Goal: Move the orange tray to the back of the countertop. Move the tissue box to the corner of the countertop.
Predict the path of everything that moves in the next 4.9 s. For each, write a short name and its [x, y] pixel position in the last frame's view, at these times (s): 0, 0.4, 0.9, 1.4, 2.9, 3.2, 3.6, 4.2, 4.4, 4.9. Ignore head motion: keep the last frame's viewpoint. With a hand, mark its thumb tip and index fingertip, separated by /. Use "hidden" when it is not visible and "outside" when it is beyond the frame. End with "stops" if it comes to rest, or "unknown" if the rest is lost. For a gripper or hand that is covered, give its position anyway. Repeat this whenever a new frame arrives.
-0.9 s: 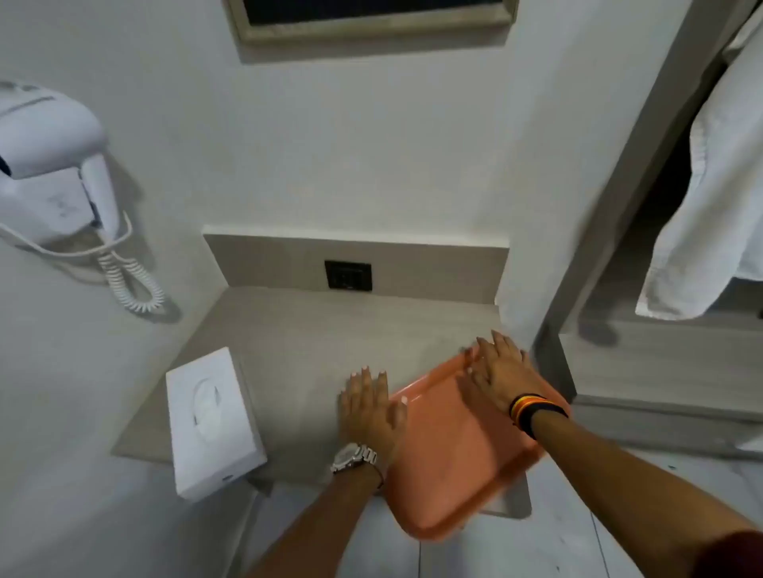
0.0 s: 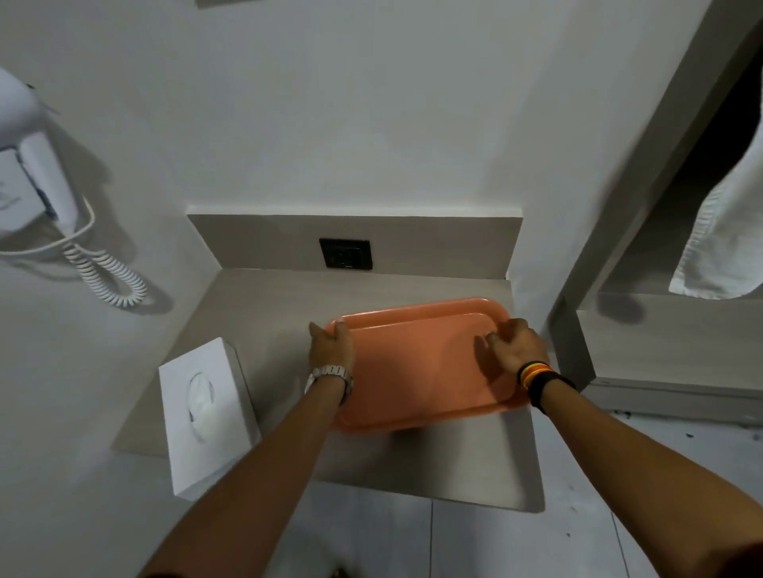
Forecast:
orange tray: [423, 365] [384, 324] [383, 320] [384, 314] stops
white tissue box: [207, 416] [207, 416] [207, 416] [207, 416] [226, 404] [227, 402] [226, 341] [241, 314] [240, 311] [228, 313]
left hand: [337, 324]/[308, 324] [310, 273]/[287, 275] [319, 290]/[308, 282] [337, 390]/[319, 357] [150, 429]/[154, 432] [166, 414]/[182, 417] [162, 343]/[174, 352] [185, 305]/[196, 312] [188, 309]/[186, 310] [221, 378]/[200, 349]
right hand: [486, 333]/[505, 329] [440, 303]/[461, 305] [431, 324]/[451, 314] [422, 411]/[443, 378] [210, 418]/[227, 392] [204, 414]/[230, 387] [198, 344]/[222, 330] [211, 306]/[232, 302] [210, 309]/[234, 301] [243, 398]/[255, 369]

